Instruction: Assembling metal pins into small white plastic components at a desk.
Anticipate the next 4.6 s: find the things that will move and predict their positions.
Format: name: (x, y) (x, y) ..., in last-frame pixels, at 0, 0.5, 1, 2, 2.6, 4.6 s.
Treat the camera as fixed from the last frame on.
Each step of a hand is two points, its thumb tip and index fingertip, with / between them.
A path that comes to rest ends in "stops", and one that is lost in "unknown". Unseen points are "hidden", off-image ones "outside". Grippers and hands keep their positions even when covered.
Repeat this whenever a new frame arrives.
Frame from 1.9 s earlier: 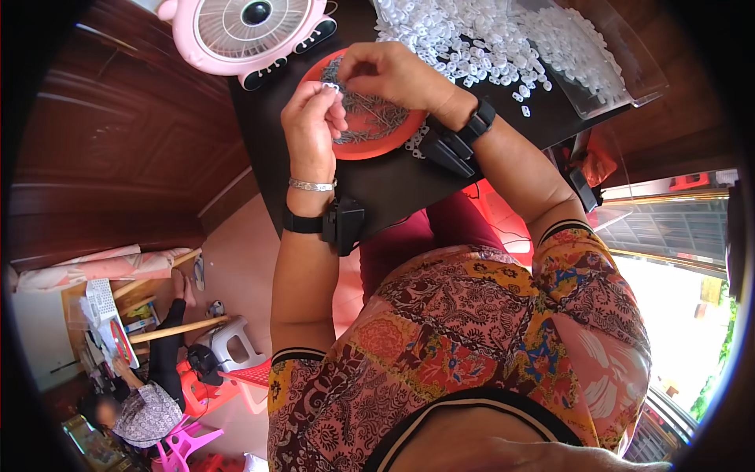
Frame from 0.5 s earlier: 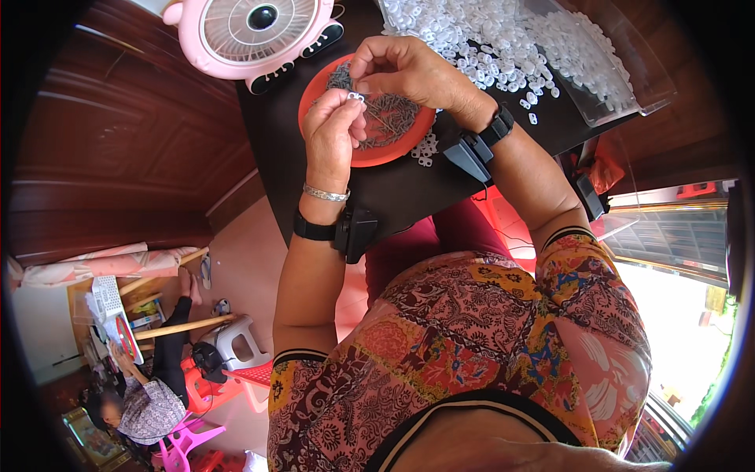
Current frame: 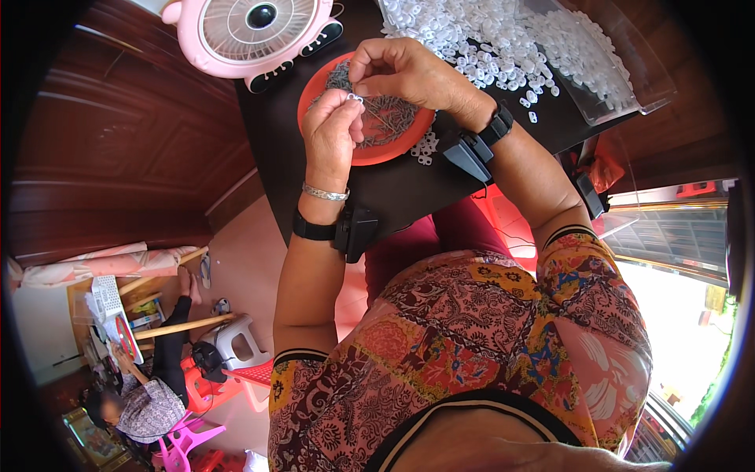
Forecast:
small white plastic base: (355, 98) (351, 97) (334, 91) (329, 91) (339, 90) (338, 95)
white plastic two-hole cap: hidden hidden hidden hidden (416, 89) (336, 77)
left hand: (354, 98)/(363, 106) (353, 96)/(359, 104) (335, 92)/(341, 99) (326, 93)/(336, 99) (334, 91)/(343, 97) (335, 94)/(344, 99)
right hand: (356, 91)/(353, 82) (357, 94)/(353, 86) (382, 64)/(381, 56) (428, 83)/(425, 75) (425, 97)/(421, 88) (349, 77)/(339, 72)

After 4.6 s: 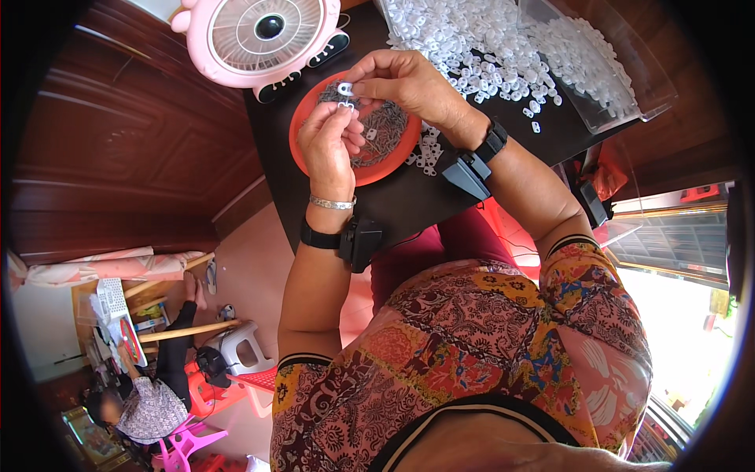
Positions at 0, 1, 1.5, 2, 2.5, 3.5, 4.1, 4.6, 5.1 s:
white plastic two-hole cap: (344, 88) (348, 90) (345, 101) (345, 103) (346, 104) (344, 107) (344, 110) (347, 107) (340, 105)
left hand: (343, 106)/(352, 111) (347, 109)/(351, 111) (346, 109)/(351, 110) (336, 106)/(350, 109) (332, 104)/(349, 111) stops
right hand: (357, 89)/(346, 83) (360, 88)/(350, 85) (355, 100)/(347, 95) (356, 120)/(343, 99) (351, 118)/(342, 96) (348, 126)/(334, 100) (348, 128)/(335, 103) (354, 121)/(336, 99) (350, 118)/(330, 102)

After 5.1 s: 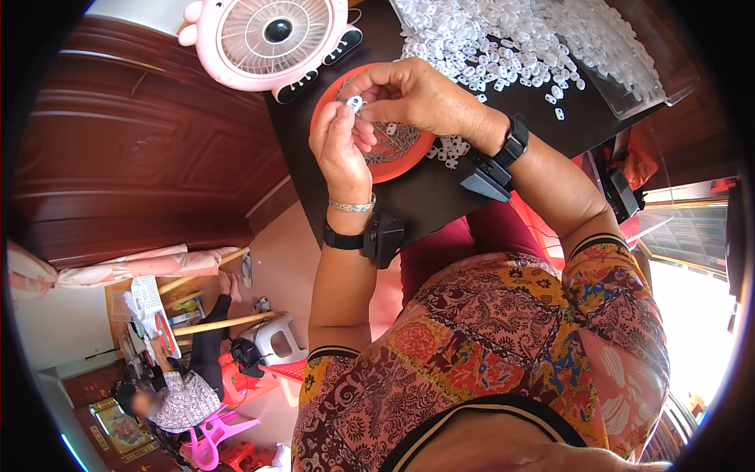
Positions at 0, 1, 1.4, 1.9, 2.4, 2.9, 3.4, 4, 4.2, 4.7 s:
small white plastic base: (354, 106) (362, 105) (364, 106) (366, 110) (363, 107) (363, 111) (359, 112) (405, 182) (417, 223) (424, 235)
white plastic two-hole cap: (355, 103) (362, 102) (364, 104) (366, 107) (363, 105) (363, 109) (359, 109) (405, 179) (417, 220) (424, 231)
left hand: (342, 103)/(357, 109) (349, 103)/(362, 112) (349, 102)/(361, 112) (349, 107)/(362, 124) (347, 105)/(360, 118) (348, 108)/(362, 124) (340, 108)/(355, 119) (385, 174)/(401, 189) (401, 217)/(414, 229) (406, 233)/(419, 240)
right hand: (366, 115)/(345, 100) (367, 121)/(348, 104) (366, 122)/(353, 100) (366, 126)/(358, 107) (362, 125)/(353, 104) (364, 127)/(361, 105) (364, 134)/(351, 106) (409, 199)/(402, 171) (418, 236)/(417, 215) (424, 247)/(423, 230)

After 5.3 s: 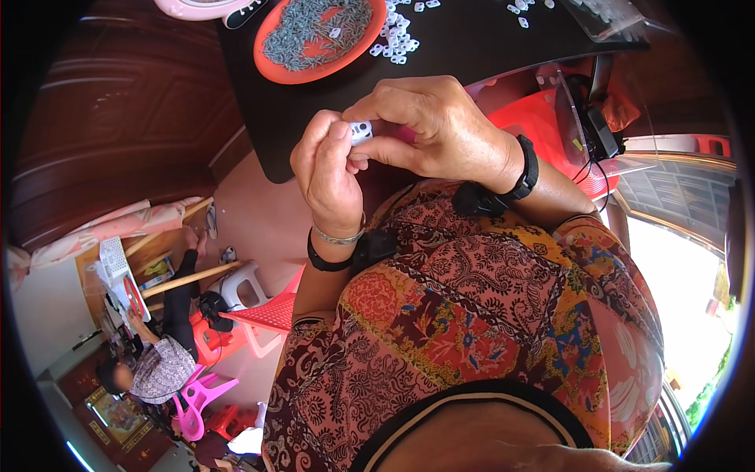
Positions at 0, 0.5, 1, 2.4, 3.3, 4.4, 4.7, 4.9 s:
small white plastic base: (335, 33) (335, 33) (335, 33) (335, 33) (335, 33) hidden hidden (342, 126)
left hand: (335, 122)/(351, 141) (348, 125)/(354, 147) (350, 126)/(355, 146) (345, 116)/(359, 129) (336, 125)/(350, 137) (334, 126)/(355, 133) (335, 133)/(352, 140) (326, 137)/(345, 144)
right hand: (362, 153)/(352, 124) (366, 155)/(380, 127) (370, 149)/(383, 131) unknown

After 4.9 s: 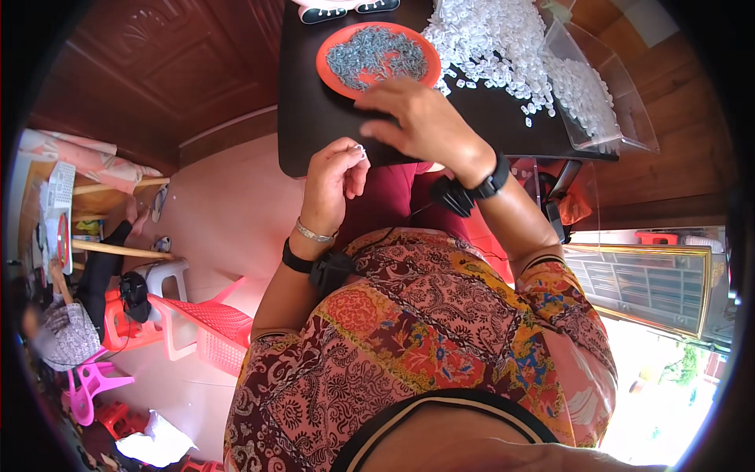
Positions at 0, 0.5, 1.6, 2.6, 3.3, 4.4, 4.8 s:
orange plate of metal pins: (379, 61) (375, 86) (375, 94) stops
small white plastic base: (360, 151) (353, 149) (350, 147) (354, 148) (358, 131) (357, 98) (355, 85)
left hand: (356, 151)/(367, 165) (345, 150)/(356, 163) (342, 148)/(355, 161) (344, 148)/(357, 161) (352, 130)/(365, 145) (360, 100)/(359, 102) (356, 84)/(363, 92)
right hand: (375, 130)/(366, 108) (397, 135)/(390, 123) (379, 98)/(382, 97) (374, 93)/(377, 89) (384, 83)/(379, 83) (368, 88)/(360, 88) (364, 86)/(359, 96)

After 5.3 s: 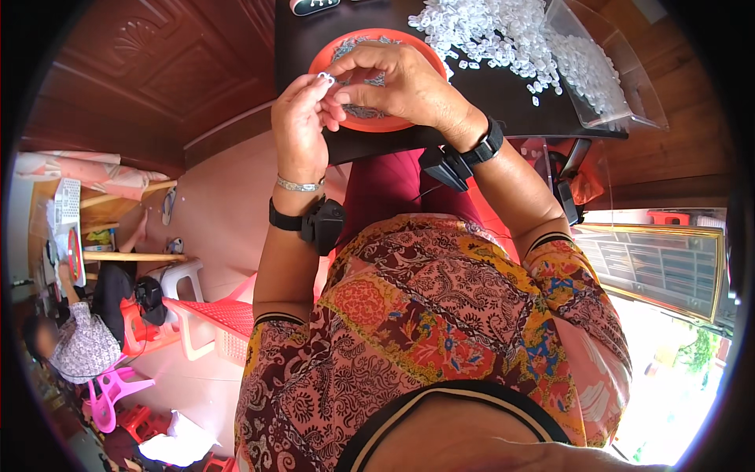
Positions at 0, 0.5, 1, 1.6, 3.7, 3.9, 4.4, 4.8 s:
small white plastic base: (326, 78) (332, 71) (318, 76) (314, 96) (386, 116) stops
left hand: (318, 79)/(332, 83) (331, 72)/(345, 79) (314, 78)/(328, 89) (310, 98)/(322, 112) (385, 115)/(394, 129) stops
right hand: (344, 95)/(335, 74) (349, 86)/(342, 66) (353, 74)/(342, 57) (369, 89)/(369, 83) (399, 101)/(396, 95) (399, 101)/(396, 93) (398, 101)/(396, 97) (398, 104)/(398, 101)

